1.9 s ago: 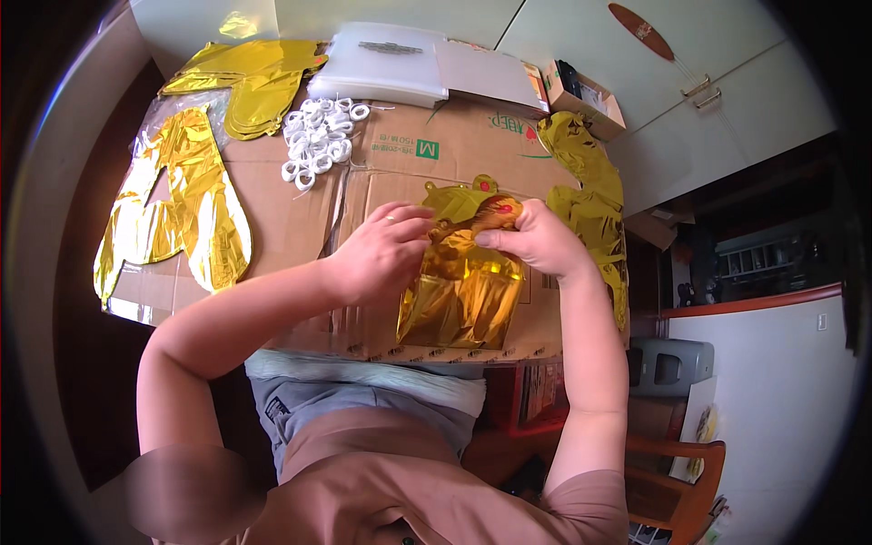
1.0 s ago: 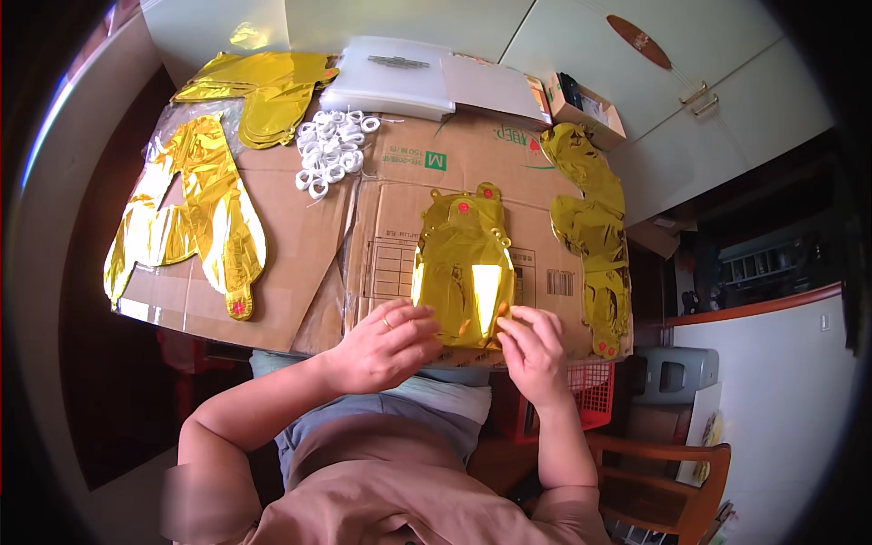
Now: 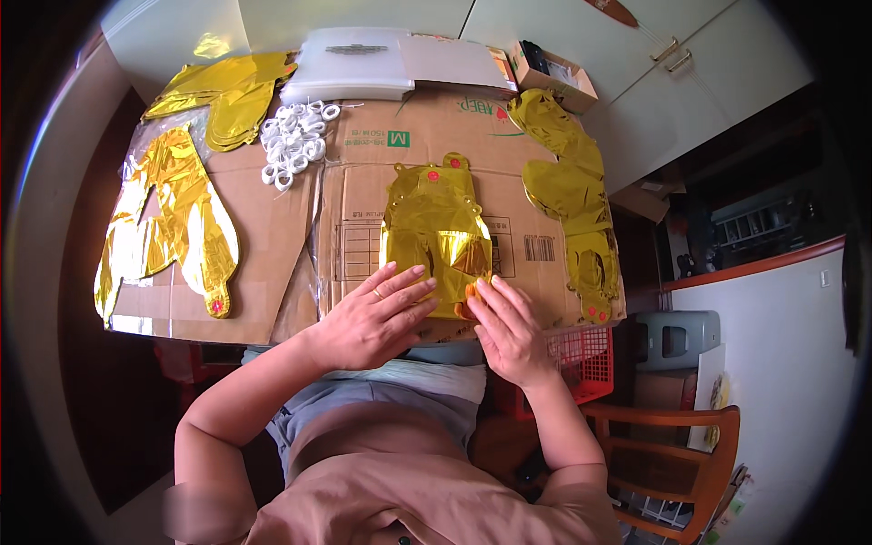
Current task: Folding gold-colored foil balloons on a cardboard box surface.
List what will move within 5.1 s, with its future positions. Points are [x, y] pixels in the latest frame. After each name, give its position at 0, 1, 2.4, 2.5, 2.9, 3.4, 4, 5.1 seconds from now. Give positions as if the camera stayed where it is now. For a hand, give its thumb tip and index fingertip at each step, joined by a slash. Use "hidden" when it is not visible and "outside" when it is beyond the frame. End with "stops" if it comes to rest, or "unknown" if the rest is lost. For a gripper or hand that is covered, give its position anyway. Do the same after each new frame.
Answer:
gold foil balloon: [436, 248] [435, 247] [431, 306] [429, 310] [431, 304] [441, 268] [440, 268] [426, 316]
gold foil balloon: [456, 169] [456, 170] [467, 230] [466, 233] [460, 230] [452, 222] [454, 222] [447, 228]
left hand: [412, 338]/[434, 297] [419, 311]/[417, 248] [371, 321]/[388, 303] [370, 325]/[388, 306] [371, 323]/[382, 308] [380, 279]/[366, 286] [384, 286]/[374, 277] [373, 327]/[385, 318]
right hand: [479, 324]/[476, 296] [454, 300]/[473, 245] [471, 361]/[470, 343] [472, 350]/[473, 331] [472, 334]/[470, 321] [474, 301]/[478, 270] [473, 302]/[474, 287] [493, 319]/[491, 307]

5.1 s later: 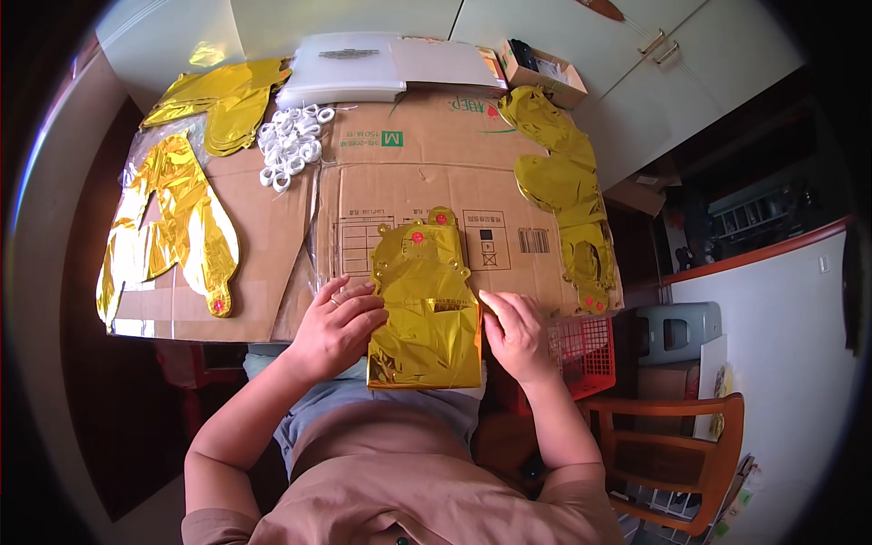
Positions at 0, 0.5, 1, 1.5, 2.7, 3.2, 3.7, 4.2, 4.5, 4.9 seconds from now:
gold foil balloon: [424, 311] [425, 312] [425, 308] [425, 305] [421, 298] [421, 264] stops
gold foil balloon: [441, 223] [441, 223] [438, 219] [432, 214] [432, 217] [420, 210] [428, 216] [429, 218] [431, 223] hidden
left hand: [372, 323]/[383, 313] [370, 325]/[386, 312] [371, 329]/[389, 313] [372, 331]/[388, 313] [366, 323]/[381, 310] [373, 296]/[353, 306] [371, 289]/[351, 299] [368, 289]/[352, 301] [366, 293]/[350, 305] [366, 287]/[359, 286]
right hand: [489, 311]/[487, 299] [473, 315]/[476, 317] [472, 308]/[476, 301] [478, 299]/[486, 281] [476, 319]/[475, 309] [473, 281]/[475, 279] [462, 279]/[464, 277] [461, 288]/[460, 284] stops

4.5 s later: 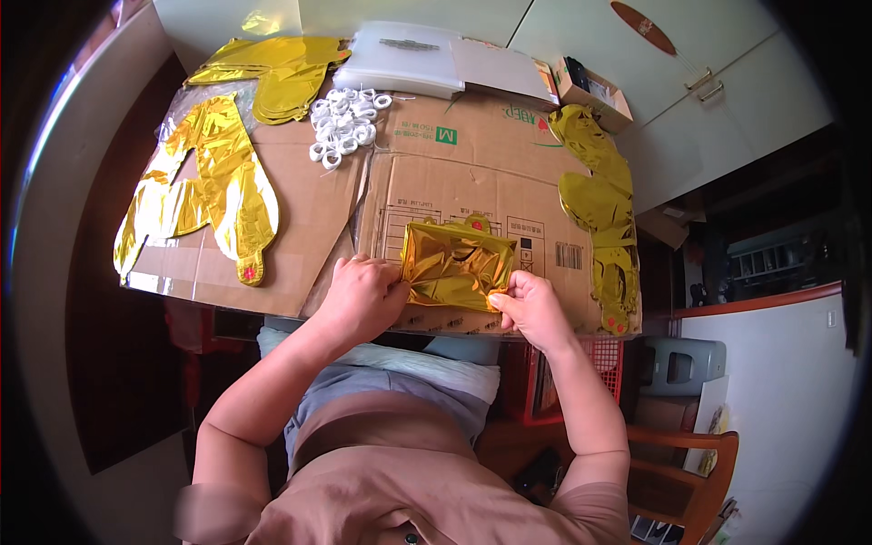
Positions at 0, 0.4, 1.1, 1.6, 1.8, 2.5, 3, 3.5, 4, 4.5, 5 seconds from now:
left hand: [403, 283]/[385, 292] [405, 277]/[397, 274] [405, 275]/[399, 272] [400, 281]/[398, 239] [399, 278]/[398, 234] [397, 275]/[397, 229] [398, 273]/[398, 227] [400, 276]/[400, 232] [452, 301]/[468, 253] [449, 300]/[446, 243] [457, 308]/[453, 249]
right hand: [489, 295]/[492, 293] [491, 293]/[494, 291] [489, 305]/[494, 280] [490, 305]/[512, 264] [491, 304]/[512, 262] [486, 306]/[512, 257] [487, 302]/[512, 258] [496, 296]/[512, 261] [493, 303]/[509, 258] [513, 284]/[524, 257] [507, 300]/[513, 273]

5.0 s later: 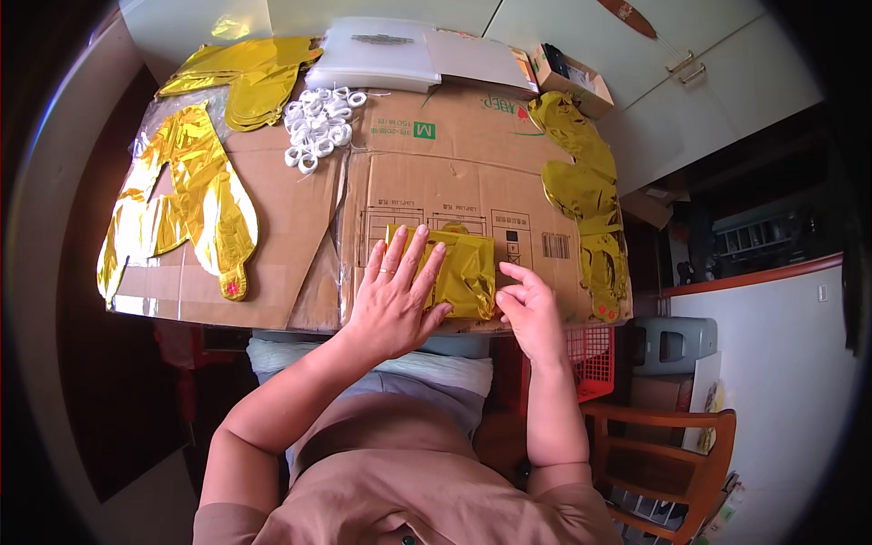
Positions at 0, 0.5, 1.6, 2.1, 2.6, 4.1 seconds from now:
left hand: [446, 306]/[438, 247] [447, 311]/[439, 254] [466, 304]/[457, 243] [430, 297]/[419, 237] [399, 327]/[371, 262] [386, 308]/[387, 288]
right hand: [496, 295]/[500, 267] [499, 291]/[502, 264] [465, 296]/[490, 245] [466, 294]/[494, 246] [461, 298]/[491, 251] [456, 300]/[464, 259]

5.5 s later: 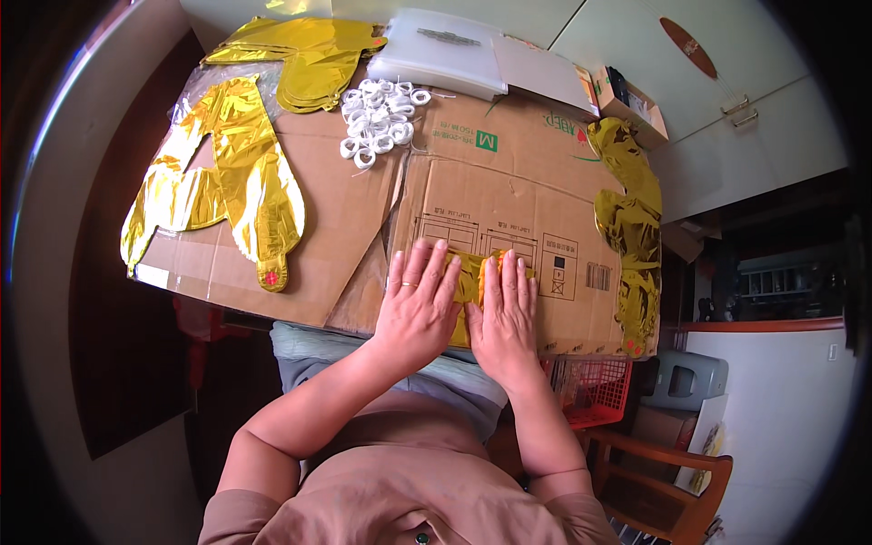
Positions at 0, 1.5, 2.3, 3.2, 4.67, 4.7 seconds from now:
gold foil balloon: [469, 294] [464, 279] [490, 301] [485, 301] stops
left hand: [453, 305]/[455, 260] [493, 325]/[505, 278] [474, 324]/[477, 258] [493, 333]/[509, 282] [495, 342]/[518, 298] [496, 342]/[517, 296]
right hand: [470, 305]/[493, 258] [468, 304]/[496, 258] [533, 338]/[547, 320] [527, 349]/[528, 340] [550, 344]/[545, 332] [553, 341]/[550, 328]

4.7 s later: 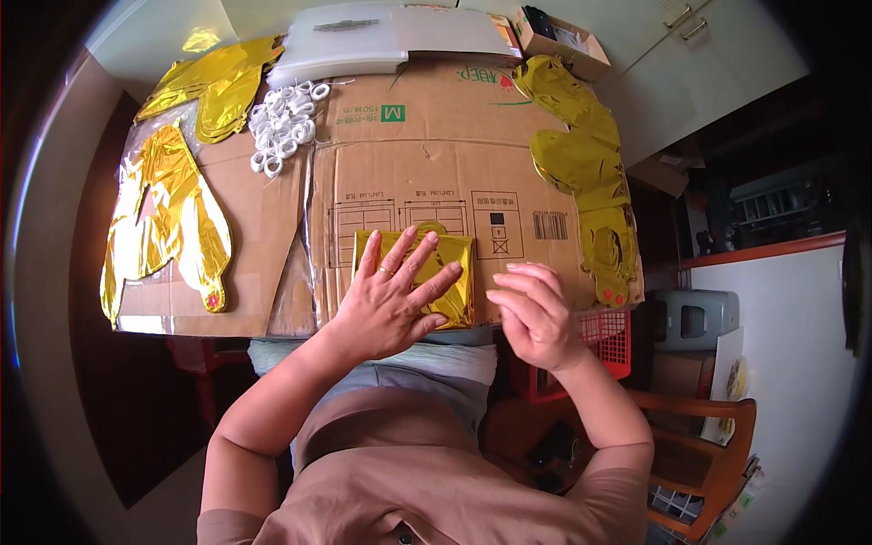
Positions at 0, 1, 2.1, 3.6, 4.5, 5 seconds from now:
left hand: [444, 319]/[457, 266] [440, 322]/[440, 252] [436, 323]/[433, 248] [439, 323]/[433, 249] unknown
right hand: [507, 307]/[496, 294] [465, 237]/[470, 230] [473, 299]/[475, 296] [476, 292]/[467, 294] [466, 291]/[458, 294] [476, 286]/[462, 283]

